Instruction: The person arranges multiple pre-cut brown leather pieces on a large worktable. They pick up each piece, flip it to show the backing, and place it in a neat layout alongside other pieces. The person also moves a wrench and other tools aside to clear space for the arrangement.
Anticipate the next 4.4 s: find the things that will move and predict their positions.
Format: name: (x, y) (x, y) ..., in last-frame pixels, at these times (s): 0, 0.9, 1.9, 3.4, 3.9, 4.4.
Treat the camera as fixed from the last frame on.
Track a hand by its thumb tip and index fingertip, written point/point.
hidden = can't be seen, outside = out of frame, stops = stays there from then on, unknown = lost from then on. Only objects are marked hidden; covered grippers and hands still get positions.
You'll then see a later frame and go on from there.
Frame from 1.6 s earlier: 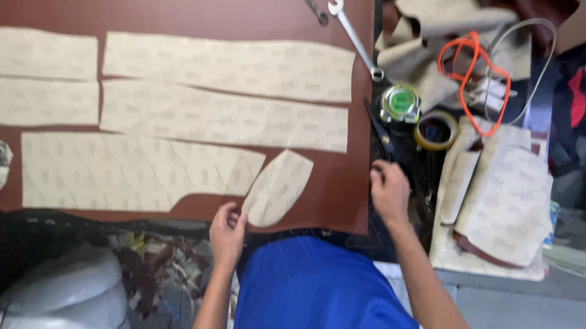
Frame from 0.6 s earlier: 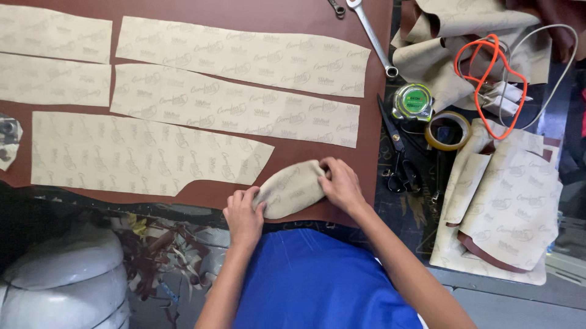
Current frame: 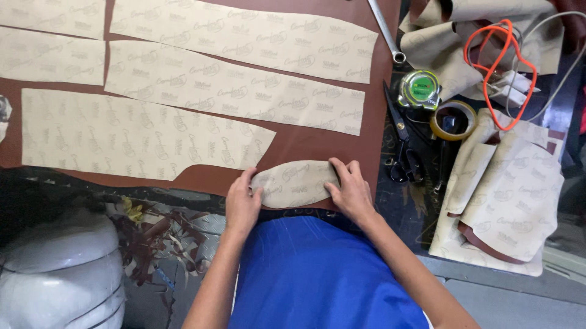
small oval leather piece: (295, 184) (302, 160) (206, 153) hidden hidden outside
left hand: (262, 189)/(256, 168) (288, 206)/(282, 172) (169, 188)/(148, 144) outside outside outside
right hand: (327, 186)/(333, 160) (312, 160)/(310, 164) (217, 142)/(218, 144) unknown

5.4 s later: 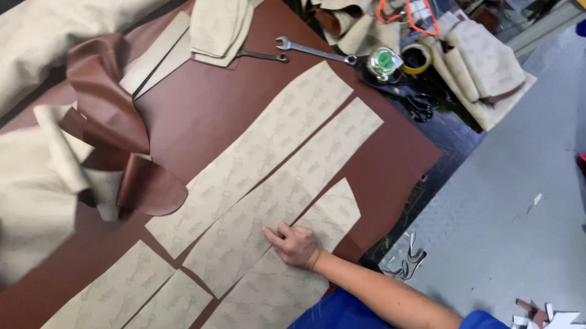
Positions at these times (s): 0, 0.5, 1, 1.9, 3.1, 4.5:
tapered beige-backed leather offcut: (191, 181) (364, 178) (396, 154) (393, 161) (388, 169) (394, 167)
right hand: (277, 244)/(263, 230) (356, 197)/(343, 198) (472, 123)/(458, 124) (459, 127)/(458, 115) (472, 115)/(470, 107) (446, 126)/(444, 107)

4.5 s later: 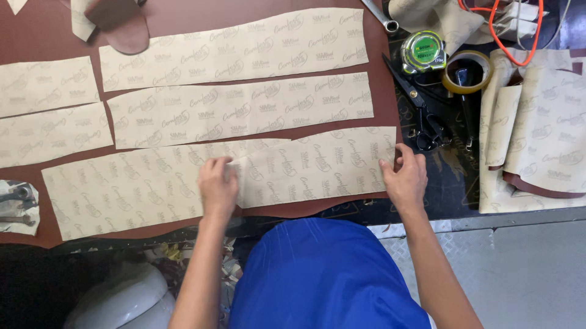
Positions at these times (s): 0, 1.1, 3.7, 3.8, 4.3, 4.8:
small oval leather piece: (123, 25) (123, 25) (123, 25) (123, 25) outside outside
tapered beige-backed leather offcut: (316, 166) (305, 160) outside outside outside outside
left hand: (233, 170)/(230, 161) (251, 165)/(249, 149) outside outside outside outside
right hand: (384, 165)/(399, 147) (379, 161)/(390, 149) (311, 134)/(319, 133) (311, 135)/(319, 135) (311, 126)/(319, 126) (310, 121)/(318, 123)

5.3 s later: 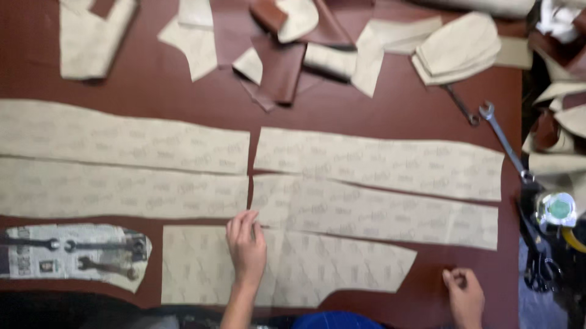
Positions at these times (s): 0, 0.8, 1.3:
long notched beige-backed leather panel: (279, 266) (285, 296) (285, 297)
left hand: (256, 228)/(255, 215) (240, 291)/(226, 271) (189, 303)/(173, 292)
right hand: (446, 272)/(452, 276) (415, 299)/(435, 280) (414, 289)/(434, 277)

